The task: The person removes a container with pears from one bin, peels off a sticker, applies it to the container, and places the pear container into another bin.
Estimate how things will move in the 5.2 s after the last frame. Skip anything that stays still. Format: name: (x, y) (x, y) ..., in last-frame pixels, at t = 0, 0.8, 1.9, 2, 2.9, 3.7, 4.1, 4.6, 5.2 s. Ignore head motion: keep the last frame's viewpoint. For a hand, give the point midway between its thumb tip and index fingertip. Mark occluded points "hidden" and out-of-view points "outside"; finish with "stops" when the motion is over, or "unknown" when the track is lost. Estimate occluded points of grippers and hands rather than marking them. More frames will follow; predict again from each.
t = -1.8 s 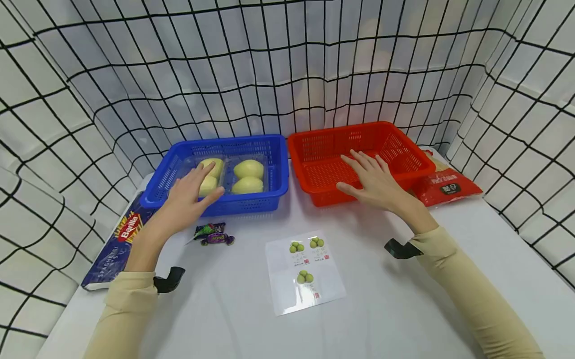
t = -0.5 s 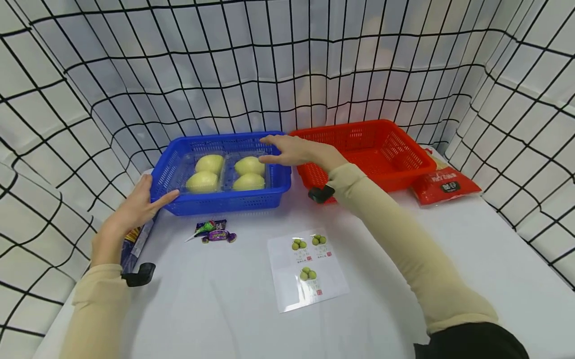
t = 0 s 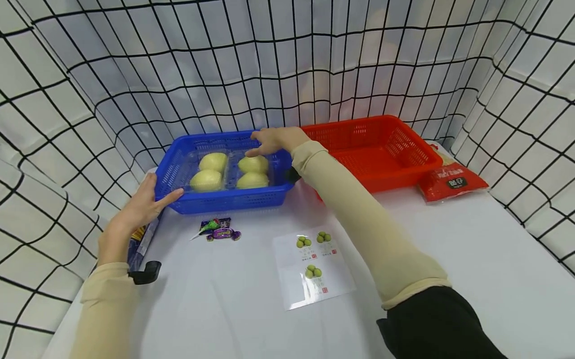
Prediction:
clear plastic container of two pears: (253, 173) (252, 172) (259, 165) (259, 164) (276, 144) (301, 292) (298, 305) (291, 308) (290, 304)
right hand: (238, 147) (234, 153) (241, 149) (242, 151) (274, 129) (282, 258) (273, 271) (265, 272) (299, 223)

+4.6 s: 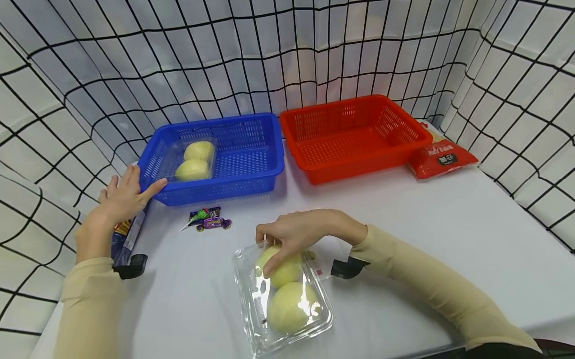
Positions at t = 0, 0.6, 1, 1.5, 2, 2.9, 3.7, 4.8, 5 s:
pear label sticker: (317, 227) (317, 227) (317, 227) (317, 227) (318, 226) (319, 223) (296, 227) (276, 275) (276, 273)
left hand: (141, 172) (198, 180) (242, 248) (239, 266) stops
right hand: (255, 260) (289, 209) (307, 215) (305, 220) (303, 220) (308, 215) (286, 222) (262, 256) (261, 248)

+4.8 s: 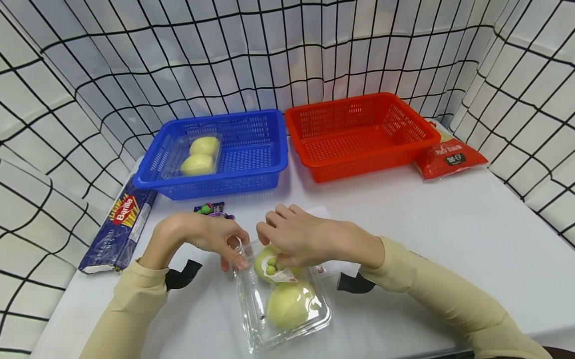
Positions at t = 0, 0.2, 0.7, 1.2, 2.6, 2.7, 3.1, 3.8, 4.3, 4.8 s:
clear plastic container of two pears: (282, 290) (282, 290) (282, 290) (282, 290) (297, 217) (305, 183) (345, 114) (388, 124) (388, 126) (385, 131)
pear label sticker: (278, 271) (278, 269) (279, 272) (280, 275) (305, 217) (313, 189) (347, 126) (391, 128) stops
left hand: (238, 263) (238, 262) (237, 263) (235, 266) (225, 183) (225, 183) (225, 184) (223, 185) stops
right hand: (263, 252) (263, 244) (269, 278) (270, 224) (292, 178) (305, 152) (353, 93) (378, 99) (377, 100) (371, 107)

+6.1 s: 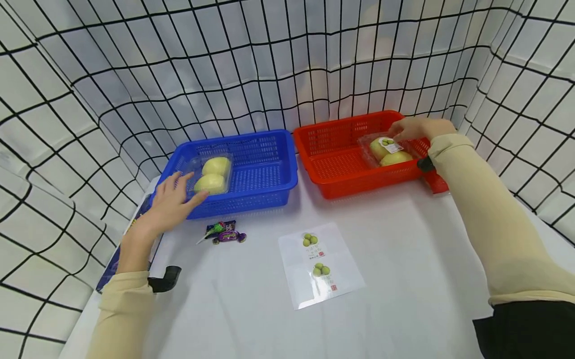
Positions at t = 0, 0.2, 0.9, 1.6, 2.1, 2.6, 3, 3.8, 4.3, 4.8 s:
clear plastic container of two pears: (213, 176) (213, 176) (213, 176) (213, 176) (215, 182) (215, 171) (206, 161) (288, 218) (324, 289) (319, 299)
left hand: (190, 181) (168, 181) (166, 184) (164, 187) (168, 185) stops
right hand: (378, 140) (379, 140) (286, 118) (187, 156) (204, 163) (197, 150) (189, 145) (278, 187) (289, 250) (280, 258)

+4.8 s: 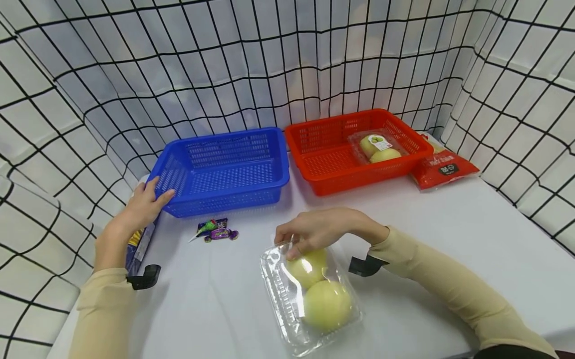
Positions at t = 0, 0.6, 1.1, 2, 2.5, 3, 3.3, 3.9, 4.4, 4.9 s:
pear label sticker: (302, 239) (302, 239) (302, 239) (302, 237) (308, 221) (302, 275) (303, 277) stops
left hand: (156, 181) (156, 182) (159, 182) (264, 263) (266, 263) (264, 262) (264, 265) (264, 269) stops
right hand: (273, 254) (279, 233) (292, 232) (290, 232) (294, 218) (291, 268) (281, 254) (294, 272) (289, 234) (289, 257)

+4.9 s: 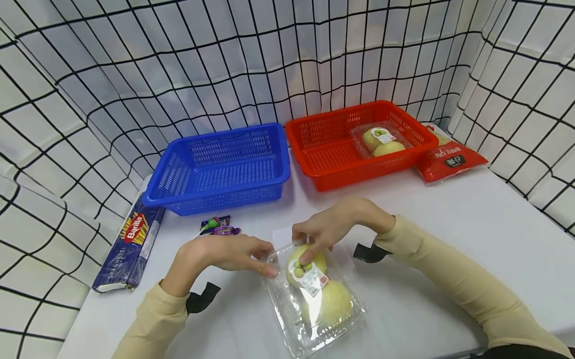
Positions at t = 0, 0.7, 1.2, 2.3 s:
clear plastic container of two pears: (314, 292) (328, 239) (346, 162) (333, 145)
pear label sticker: (308, 276) (335, 240) (355, 164) (336, 140)
left hand: (264, 269) (267, 241) (271, 254) (273, 256)
right hand: (290, 254) (317, 210) (347, 129) (322, 117)

